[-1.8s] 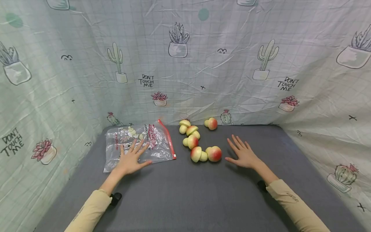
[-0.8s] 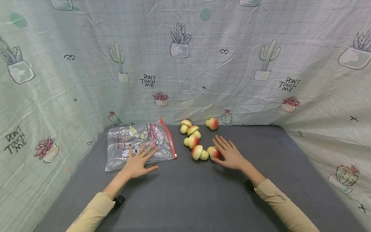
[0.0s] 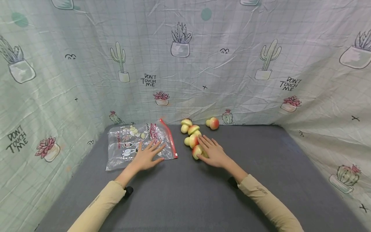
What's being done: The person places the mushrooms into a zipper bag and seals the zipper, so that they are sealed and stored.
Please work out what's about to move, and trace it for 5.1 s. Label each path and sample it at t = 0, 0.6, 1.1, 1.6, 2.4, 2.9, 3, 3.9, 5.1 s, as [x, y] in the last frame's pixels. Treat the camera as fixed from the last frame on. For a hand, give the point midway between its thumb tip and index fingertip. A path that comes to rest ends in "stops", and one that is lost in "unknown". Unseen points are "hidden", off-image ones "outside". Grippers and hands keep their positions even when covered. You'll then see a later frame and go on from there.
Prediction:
left hand: [163, 152] [165, 144] [165, 145] [163, 149] [163, 153] [163, 154] [163, 154] [161, 156] [164, 154]
right hand: [196, 147] [186, 144] [176, 142] [173, 143] [168, 152] [166, 152] [166, 152] [167, 149] [167, 151]

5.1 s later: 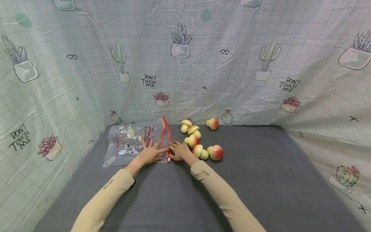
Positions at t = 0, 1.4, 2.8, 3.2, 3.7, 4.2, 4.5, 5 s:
left hand: [164, 154] [161, 158] [159, 160] stops

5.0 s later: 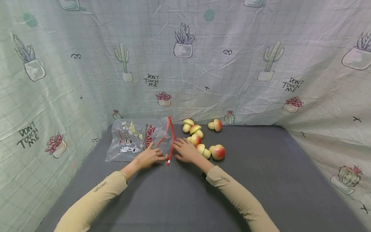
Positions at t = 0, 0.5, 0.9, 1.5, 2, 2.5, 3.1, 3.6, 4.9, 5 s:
yellow and red toy mushroom: [203, 151] [203, 151] [203, 151] [203, 151] [203, 151] [203, 151] [200, 152] [200, 152] [195, 152] [194, 152]
right hand: [172, 151] [183, 152] [195, 152] [201, 156] [202, 157] [199, 153] [199, 153] [200, 153] [196, 152] [195, 152]

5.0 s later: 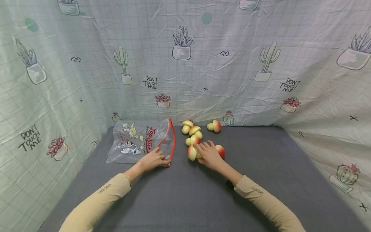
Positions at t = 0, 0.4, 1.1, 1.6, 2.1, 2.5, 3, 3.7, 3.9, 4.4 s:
yellow and red toy mushroom: [194, 153] [187, 151] [179, 148] [174, 147] [171, 144] [169, 146] [169, 145] [169, 146] [169, 145] [166, 143]
right hand: [194, 152] [189, 151] [180, 147] [175, 145] [172, 143] [170, 144] [170, 143] [172, 152] stops

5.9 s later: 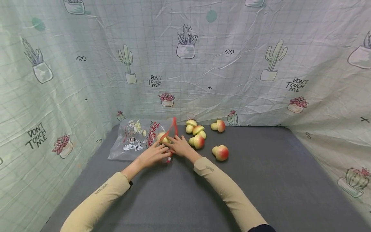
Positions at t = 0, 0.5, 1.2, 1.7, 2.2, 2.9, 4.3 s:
left hand: [166, 159] [161, 152] [160, 153] [159, 153] [161, 153] [165, 159] [164, 161]
right hand: [164, 148] [164, 148] [165, 149] [165, 149] [170, 147] [184, 144] [211, 146]

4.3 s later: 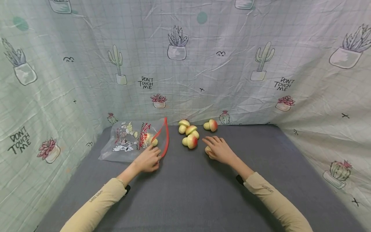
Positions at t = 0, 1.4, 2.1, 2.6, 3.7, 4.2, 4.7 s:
yellow and red toy mushroom: [211, 151] [212, 152] [212, 152] [212, 152] [207, 149] [203, 148] [198, 147]
right hand: [204, 146] [204, 152] [208, 153] [207, 153] [201, 151] [197, 150] [193, 149]

